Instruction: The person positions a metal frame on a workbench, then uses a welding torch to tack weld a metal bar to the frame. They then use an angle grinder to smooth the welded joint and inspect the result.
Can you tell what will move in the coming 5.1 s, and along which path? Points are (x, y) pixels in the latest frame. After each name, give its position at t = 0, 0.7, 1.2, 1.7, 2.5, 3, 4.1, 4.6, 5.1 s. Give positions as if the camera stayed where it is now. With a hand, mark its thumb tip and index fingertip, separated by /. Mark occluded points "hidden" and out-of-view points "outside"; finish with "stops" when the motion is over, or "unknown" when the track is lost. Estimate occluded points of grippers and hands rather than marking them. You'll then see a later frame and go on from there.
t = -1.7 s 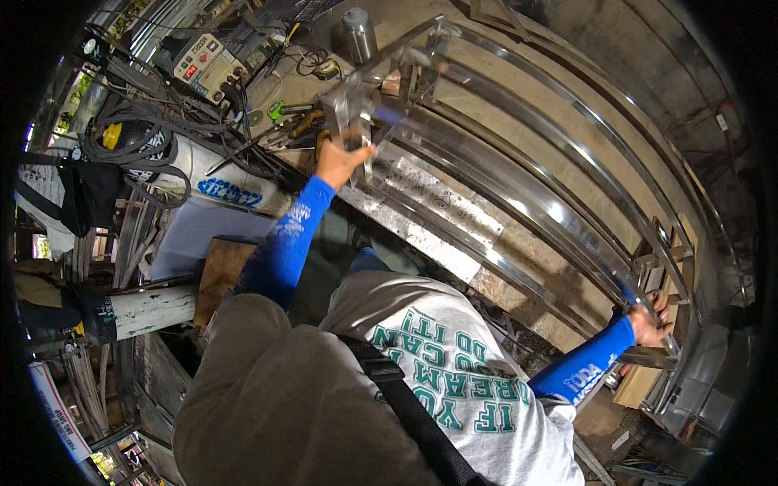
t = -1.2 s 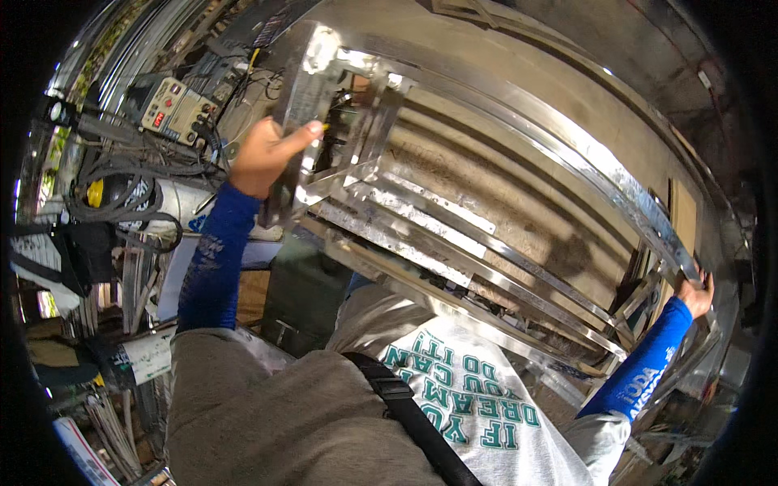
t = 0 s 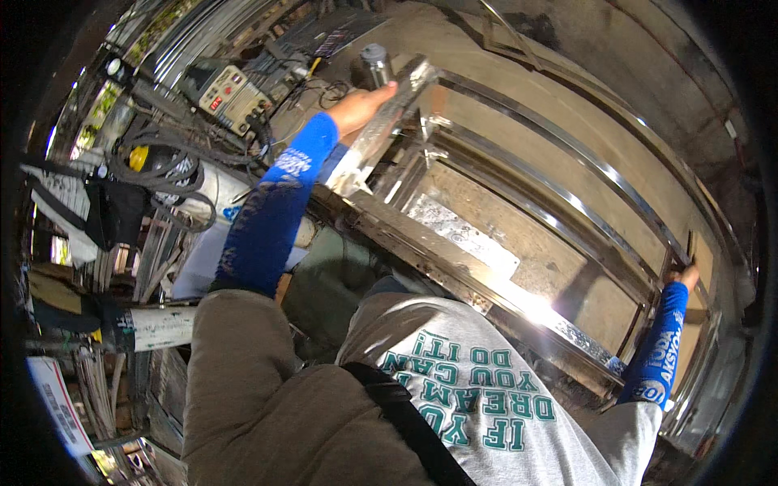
stainless steel tube frame: (511, 219) (515, 216) (516, 213) (490, 177) (472, 153) (472, 153) (489, 162) (513, 198) (500, 196)
small flat metal piece: hidden hidden hidden (539, 239) (584, 264) (617, 254) (546, 237) (497, 220) (505, 237)
left hand: (394, 84)/(386, 104) (389, 84)/(375, 105) (402, 92)/(407, 117) (433, 114)/(426, 134) (420, 117)/(429, 128) (409, 135)/(414, 139) (360, 177)/(386, 189) (369, 143)/(399, 161) (361, 145)/(399, 165)
right hand: (694, 253)/(685, 245) (690, 251)/(687, 247) (695, 258)/(684, 265) (543, 239)/(547, 214) (592, 264)/(602, 244) (600, 267)/(603, 258) (549, 243)/(549, 233) (503, 223)/(505, 219) (502, 240)/(508, 241)

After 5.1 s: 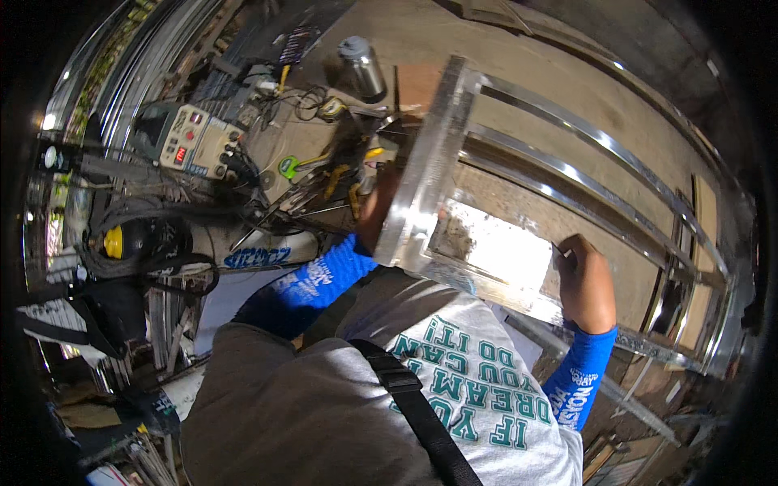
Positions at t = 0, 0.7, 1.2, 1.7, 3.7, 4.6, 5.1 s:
stainless steel tube frame: (553, 213) (536, 206) stops
black TIG welding torch with pink nozzle: (386, 184) (386, 184) (386, 184) (390, 192) (288, 265) (331, 235) (358, 214)
long black torch back cap: hidden (416, 172) (416, 172) (421, 174) hidden (345, 196) (416, 178)
small flat metal piece: (560, 253) (589, 265) (591, 274) (591, 273) (366, 232) hidden hidden
left hand: (384, 173)/(431, 187) (396, 257)/(398, 234) (394, 246)/(395, 230) (393, 230)/(384, 227) (301, 298)/(291, 268) (309, 210)/(316, 192) (329, 197)/(333, 142)
right hand: (559, 256)/(563, 255) (591, 269)/(589, 268) (594, 273)/(591, 269) (597, 275)/(594, 272) (367, 244)/(367, 239) (343, 263)/(347, 254) (357, 251)/(354, 253)

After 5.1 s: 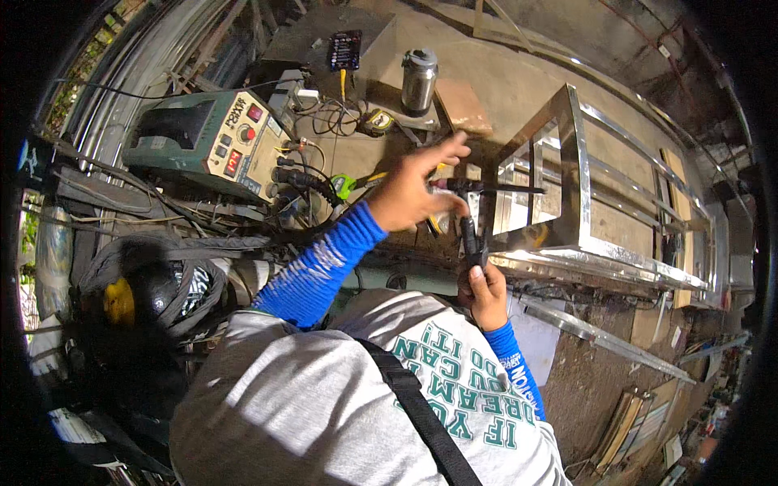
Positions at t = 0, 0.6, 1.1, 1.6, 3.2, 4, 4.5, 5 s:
black TIG welding torch with pink nozzle: (469, 228) (473, 230) (465, 223) (464, 227) (482, 231) (468, 228) (510, 205) (486, 215)
long black torch back cap: (515, 188) (512, 177) (490, 170) (501, 172) (529, 184) (539, 162) (545, 149) (540, 169)
left hand: (465, 209)/(467, 150) (419, 192)/(420, 179) (409, 188)/(408, 179) (406, 191)/(402, 185) (427, 192)/(424, 185) (457, 178)/(474, 185) (429, 164)/(431, 150) (427, 164)/(462, 168)
right hand: (472, 268)/(460, 273) (493, 268)/(462, 282) (489, 256)/(460, 279) (484, 262)/(457, 280) (493, 275)/(473, 288) (483, 256)/(486, 260) (532, 249)/(500, 256) (481, 255)/(484, 249)

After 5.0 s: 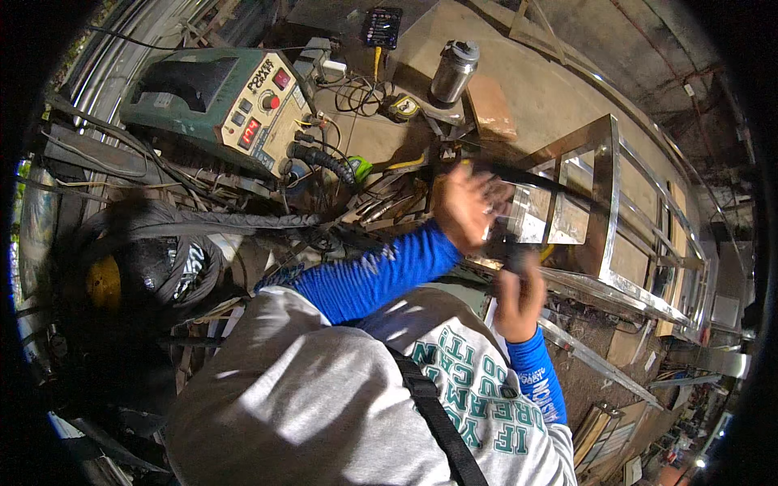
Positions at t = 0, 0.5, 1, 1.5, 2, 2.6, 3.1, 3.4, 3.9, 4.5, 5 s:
black TIG welding torch with pink nozzle: (517, 231) (539, 233) (517, 227) (481, 233) (474, 240) (466, 238) (468, 247) (468, 247) (468, 250) (476, 262) (474, 260)
long black torch back cap: (574, 194) (622, 203) (553, 180) (548, 217) (533, 222) (522, 219) (520, 226) (537, 233) (566, 236) (540, 241) (552, 276)
left hand: (456, 163)/(490, 173) (475, 168)/(503, 181) (490, 183)/(506, 180) (489, 183)/(494, 199) (483, 196)/(485, 193) (473, 196)/(478, 198) (477, 196)/(485, 211) (476, 200)/(489, 205) (477, 202)/(494, 207) (489, 224)/(495, 219) (490, 223)/(501, 221)
right hand: (504, 269)/(506, 262) (526, 283)/(520, 274) (529, 264)/(500, 271) (510, 265)/(508, 248) (529, 229)/(544, 224) (531, 230)/(529, 237) (534, 237)/(532, 244) (545, 247)/(551, 240) (550, 244)/(557, 227) (519, 239)/(518, 234) (584, 256)/(565, 255)

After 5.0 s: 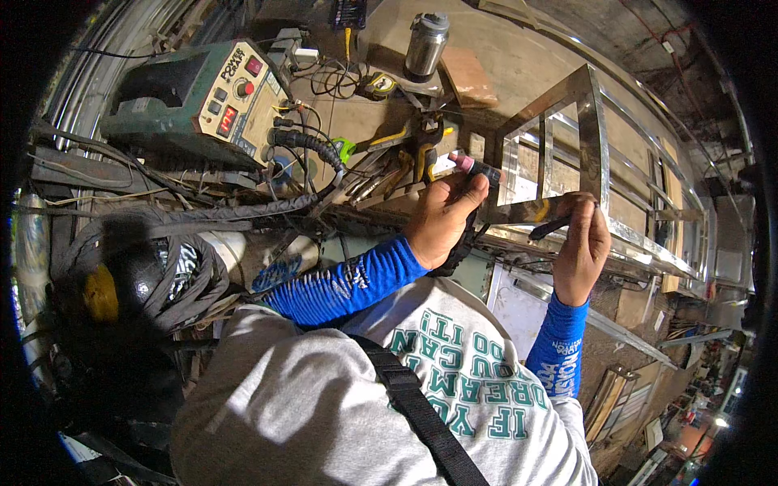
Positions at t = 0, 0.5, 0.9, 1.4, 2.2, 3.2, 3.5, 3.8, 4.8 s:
black TIG welding torch with pink nozzle: (469, 221) (475, 214) (474, 217) (461, 216) (454, 216) (461, 212) (461, 214) (461, 213) (481, 198)
long black torch back cap: (551, 227) (550, 233) (550, 224) (550, 211) (508, 187) (518, 197) (517, 194) (515, 196) (552, 182)
left hand: (480, 180)/(492, 179) (495, 182)/(498, 193) (492, 183)/(501, 184) (471, 174)/(475, 167) (453, 170)/(462, 162) (473, 176)/(476, 181) (471, 179)/(474, 184) (472, 179)/(476, 185) (418, 135)/(426, 134)
right hand: (581, 203)/(561, 205) (569, 200)/(555, 197) (511, 194)/(511, 192) (598, 212)/(574, 196) (550, 205)/(533, 190) (540, 197)/(542, 182) (536, 201)/(543, 186) (537, 200)/(548, 177) (461, 244)/(458, 220)

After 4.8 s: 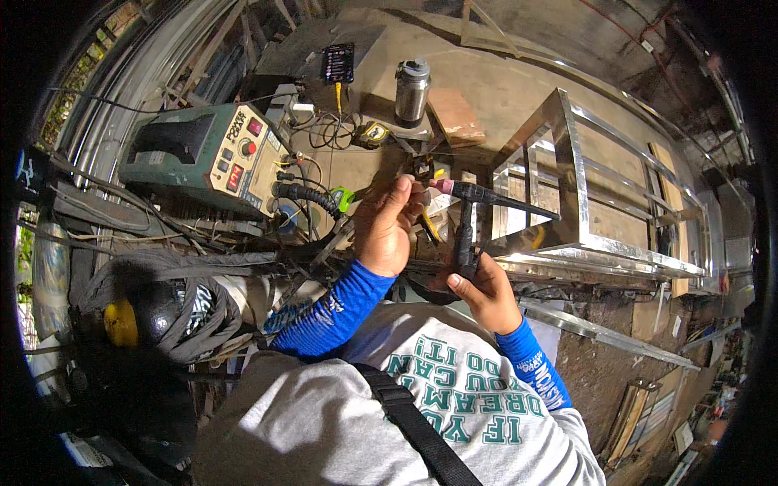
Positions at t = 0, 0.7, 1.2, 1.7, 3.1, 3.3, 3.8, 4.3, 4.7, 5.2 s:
black TIG welding torch with pink nozzle: (467, 233) (640, 195) (558, 220) (559, 212) hidden hidden hidden hidden hidden hidden
long black torch back cap: (531, 209) (663, 165) hidden hidden hidden hidden hidden hidden hidden hidden
teal angle grinder: hidden hidden hidden hidden hidden hidden (659, 253) (684, 285) (684, 302) (664, 297)
thin tungsten electrode: hidden (367, 204) (442, 228) (561, 338) (619, 293) (625, 301) (635, 316) (675, 315) (656, 323) (636, 330)
left hand: (399, 182)/(408, 180) (343, 192)/(348, 193) (434, 238)/(438, 227) (560, 336)/(558, 330) (622, 291)/(616, 290) (615, 333)/(610, 325) (637, 330)/(631, 314) (684, 301)/(678, 290) (688, 311)/(681, 312) (662, 319)/(656, 297)
right hand: (450, 278)/(446, 256) (634, 204)/(633, 201) (567, 194)/(583, 188) (557, 351)/(566, 336) (636, 254)/(637, 255) (620, 245)/(623, 246) (648, 275)/(648, 275) (676, 317)/(675, 305) (693, 303)/(686, 290) (640, 324)/(637, 320)

